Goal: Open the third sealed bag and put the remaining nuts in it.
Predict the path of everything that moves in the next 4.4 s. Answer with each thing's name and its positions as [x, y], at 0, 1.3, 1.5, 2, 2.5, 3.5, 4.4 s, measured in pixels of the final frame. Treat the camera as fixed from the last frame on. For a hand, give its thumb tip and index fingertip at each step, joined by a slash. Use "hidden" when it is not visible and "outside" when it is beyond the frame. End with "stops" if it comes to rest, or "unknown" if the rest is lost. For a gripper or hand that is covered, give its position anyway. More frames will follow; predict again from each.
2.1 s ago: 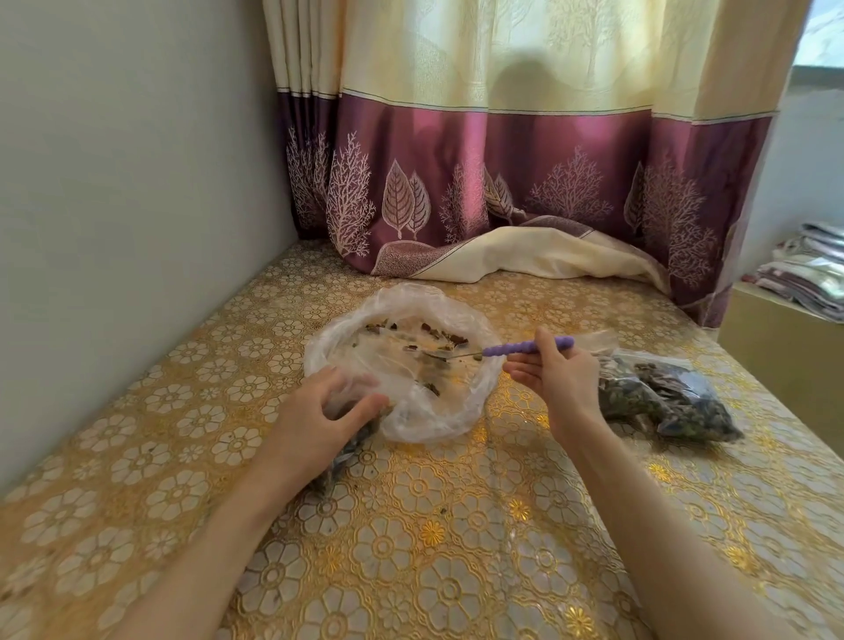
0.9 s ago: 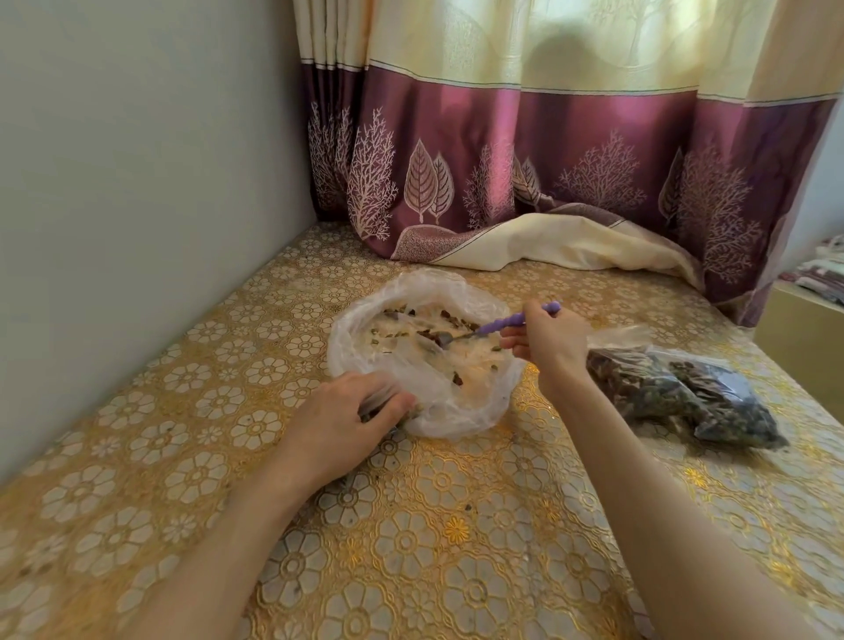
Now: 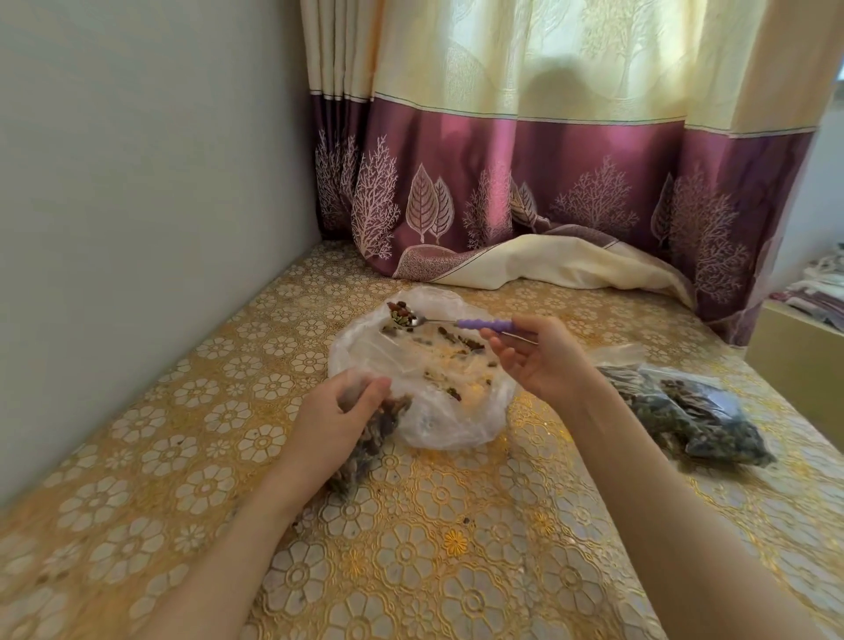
metal spoon with purple handle: [468, 323] [520, 350] [517, 355] [531, 341] [515, 343] [440, 295] [472, 341]
clear zip bag of nuts: [372, 429] [374, 424] [379, 425] [386, 432] [383, 427] [362, 404] [357, 412]
left hand: [387, 378]/[387, 398] [395, 380]/[394, 375] [393, 381]/[403, 387] [396, 389]/[410, 404] [387, 382]/[406, 393] [367, 356]/[364, 366] [369, 369]/[373, 393]
right hand: [504, 325]/[492, 327] [556, 335]/[538, 350] [554, 339]/[536, 356] [558, 332]/[532, 341] [537, 341]/[528, 345] [486, 278]/[468, 282] [500, 297]/[486, 318]

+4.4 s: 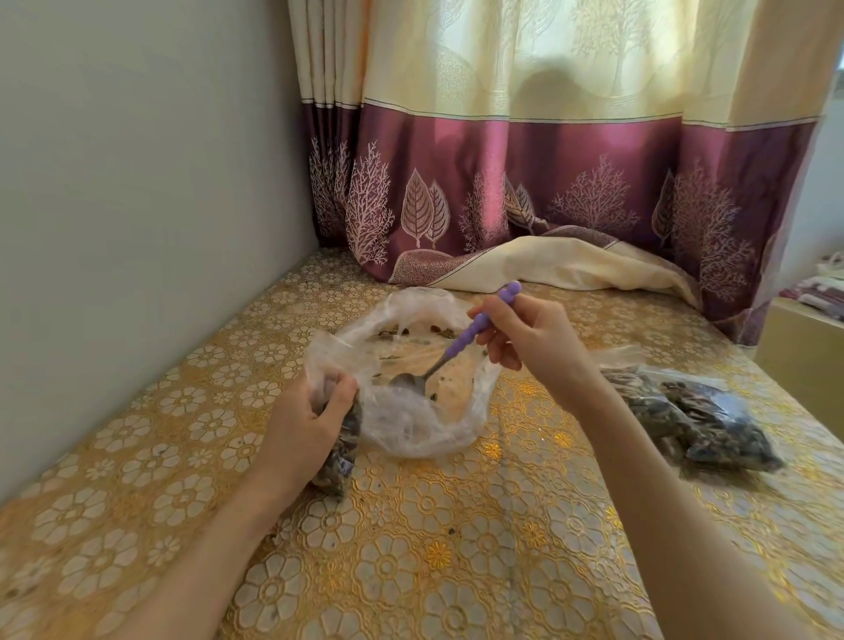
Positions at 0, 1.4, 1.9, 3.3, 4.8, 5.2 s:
metal spoon with purple handle: [458, 344] [472, 412] [479, 405] [418, 289] [759, 571] [631, 478]
clear zip bag of nuts: [340, 420] [343, 409] [341, 412] [301, 423] [266, 404] [266, 404]
large translucent white plastic bag: [419, 373] [432, 397] [431, 394] [411, 404] [482, 463] [472, 463]
left hand: [353, 375]/[357, 399] [372, 352]/[364, 376] [348, 368]/[367, 356] [322, 350]/[319, 347] [372, 398]/[366, 375] [378, 432]/[344, 400]
right hand: [486, 298]/[471, 320] [509, 379]/[492, 402] [513, 387]/[499, 405] [480, 257]/[448, 282] [652, 423]/[674, 483] [616, 396]/[606, 391]

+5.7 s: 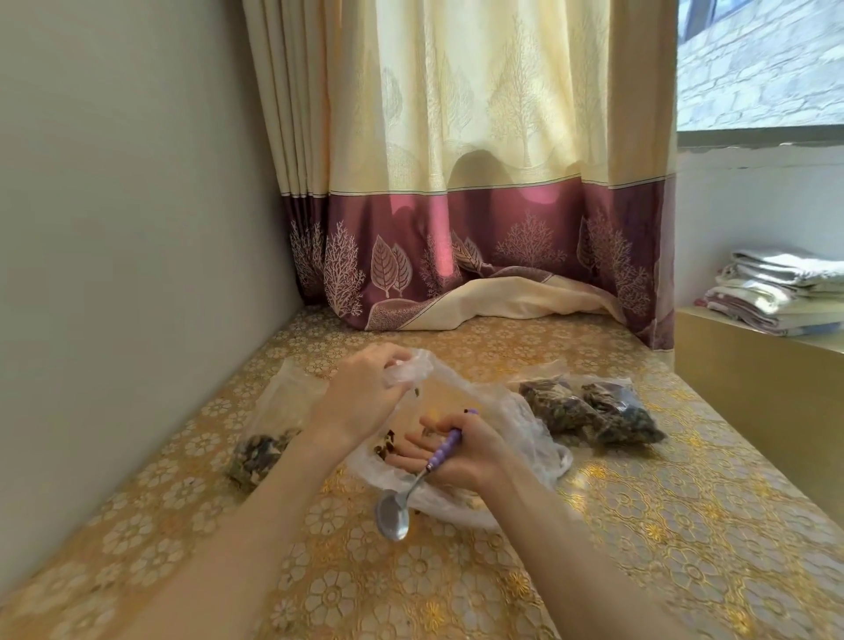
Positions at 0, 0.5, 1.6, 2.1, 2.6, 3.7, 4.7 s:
metal spoon with purple handle: [430, 465] [442, 459] [569, 427] [524, 358] [499, 324] [581, 425] [514, 438]
large translucent white plastic bag: [455, 433] [448, 427] [427, 445] [412, 440] [402, 436] [419, 443] [433, 441]
left hand: [411, 374]/[409, 347] [398, 364]/[413, 363] [391, 412]/[397, 395] [442, 478]/[413, 426] [442, 487]/[409, 432] [341, 414]/[309, 389] [366, 373]/[358, 349]
right hand: [421, 434]/[423, 415] [433, 425]/[418, 411] [521, 383]/[515, 382] [506, 381]/[508, 373] [486, 350]/[474, 348] [506, 360]/[525, 357] [528, 381]/[502, 389]

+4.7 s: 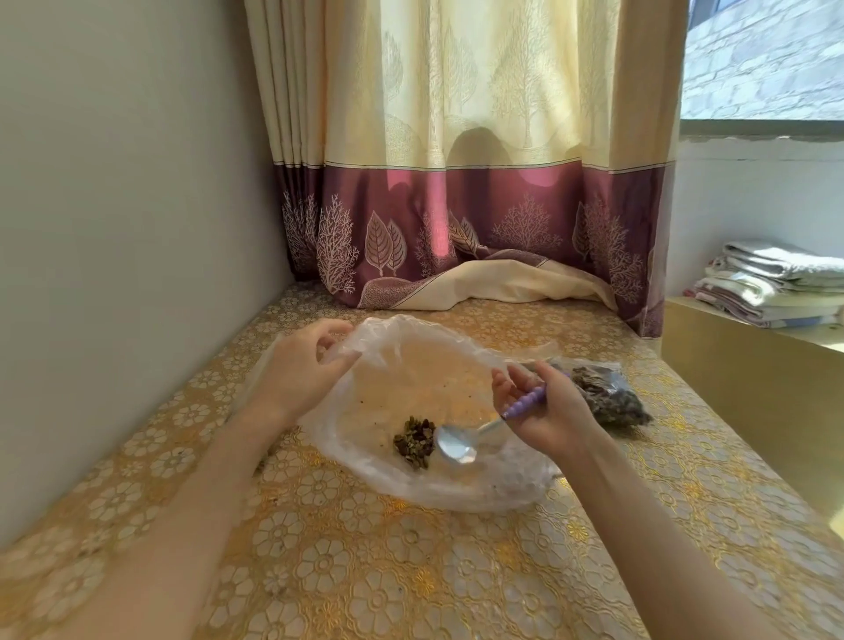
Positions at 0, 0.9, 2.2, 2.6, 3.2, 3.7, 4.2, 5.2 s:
metal spoon with purple handle: [505, 416] [488, 396] [470, 426] [492, 391] [443, 383] [480, 416] [459, 428] [445, 406]
clear zip bag of nuts: [256, 389] [252, 388] [369, 429] [366, 427] [363, 426] [347, 417] stops
large translucent white plastic bag: [429, 413] [392, 420] stops
left hand: [361, 346]/[353, 322] [279, 411]/[227, 369] [390, 445]/[374, 404] [377, 442]/[359, 411] [380, 441]/[352, 404] [358, 421]/[338, 400] stops
right hand: [522, 360]/[496, 367] [497, 372]/[475, 399] [479, 401]/[457, 430] [510, 366]/[480, 391] [454, 370]/[434, 376] [497, 378]/[474, 418] [468, 391]/[452, 437] [451, 388]/[438, 410]

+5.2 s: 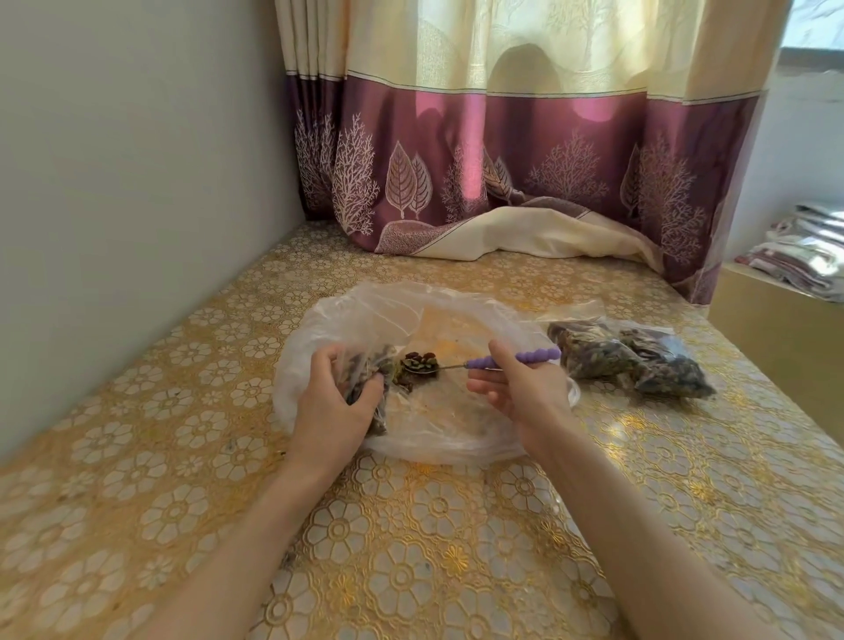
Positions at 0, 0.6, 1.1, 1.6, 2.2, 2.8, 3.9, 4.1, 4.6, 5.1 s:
metal spoon with purple handle: [480, 363] [494, 362] [514, 284] [523, 278] [501, 349] [465, 356] [486, 278] [453, 289] [520, 316] [442, 376]
clear zip bag of nuts: [369, 364] [367, 364] [372, 370] [371, 368] [362, 364] [365, 364] [363, 362] [365, 362] [345, 336] [330, 330]
left hand: [378, 373]/[357, 351] [377, 371]/[355, 349] [385, 375]/[364, 353] [381, 372]/[364, 355] [377, 368]/[360, 357] [379, 370]/[364, 359] [379, 372]/[359, 359] [378, 372]/[360, 361] [363, 342]/[347, 322] [345, 332]/[336, 319]
right hand: [488, 342]/[471, 366] [502, 349]/[488, 368] [530, 258]/[502, 288] [542, 254]/[510, 281] [514, 315]/[494, 354] [476, 336]/[453, 363] [510, 249]/[477, 281] [468, 273]/[446, 287] [551, 294]/[513, 319] [453, 349]/[433, 380]

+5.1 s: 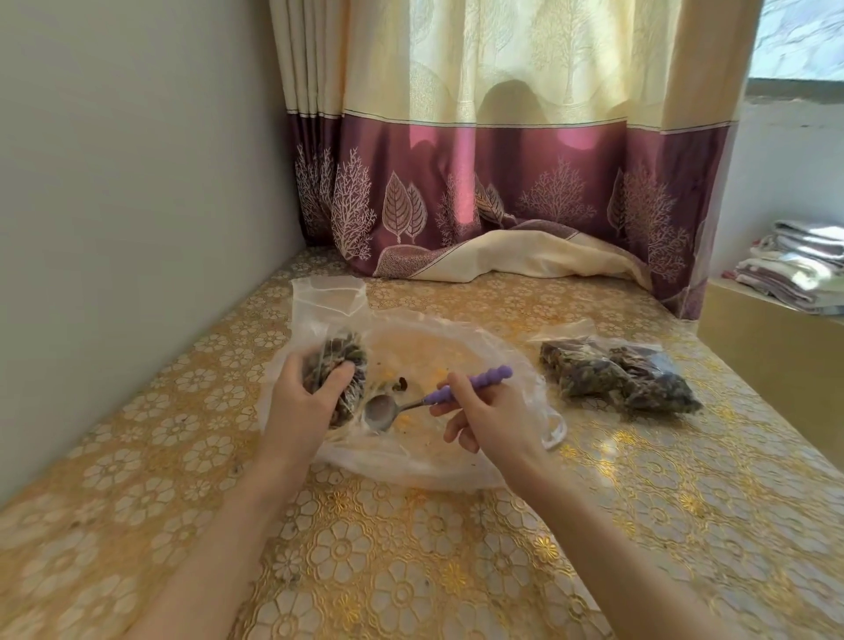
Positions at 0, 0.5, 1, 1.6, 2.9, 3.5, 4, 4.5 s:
metal spoon with purple handle: [439, 396] [454, 401] [440, 383] [434, 376] [473, 391] [458, 369] [441, 364] [463, 344]
clear zip bag of nuts: [332, 354] [334, 373] [321, 373] [324, 374] [323, 375] [328, 376] [333, 374] [336, 377]
left hand: [346, 356]/[338, 343] [346, 372]/[334, 367] [332, 373]/[327, 375] [334, 371]/[329, 375] [335, 371]/[327, 372] [339, 372]/[330, 372] [340, 373]/[331, 372] [347, 373]/[335, 373]
right hand: [449, 369]/[431, 400] [468, 362]/[448, 406] [459, 356]/[431, 387] [449, 360]/[429, 377] [492, 375]/[464, 395] [470, 364]/[449, 372] [453, 354]/[440, 362] [481, 333]/[457, 347]

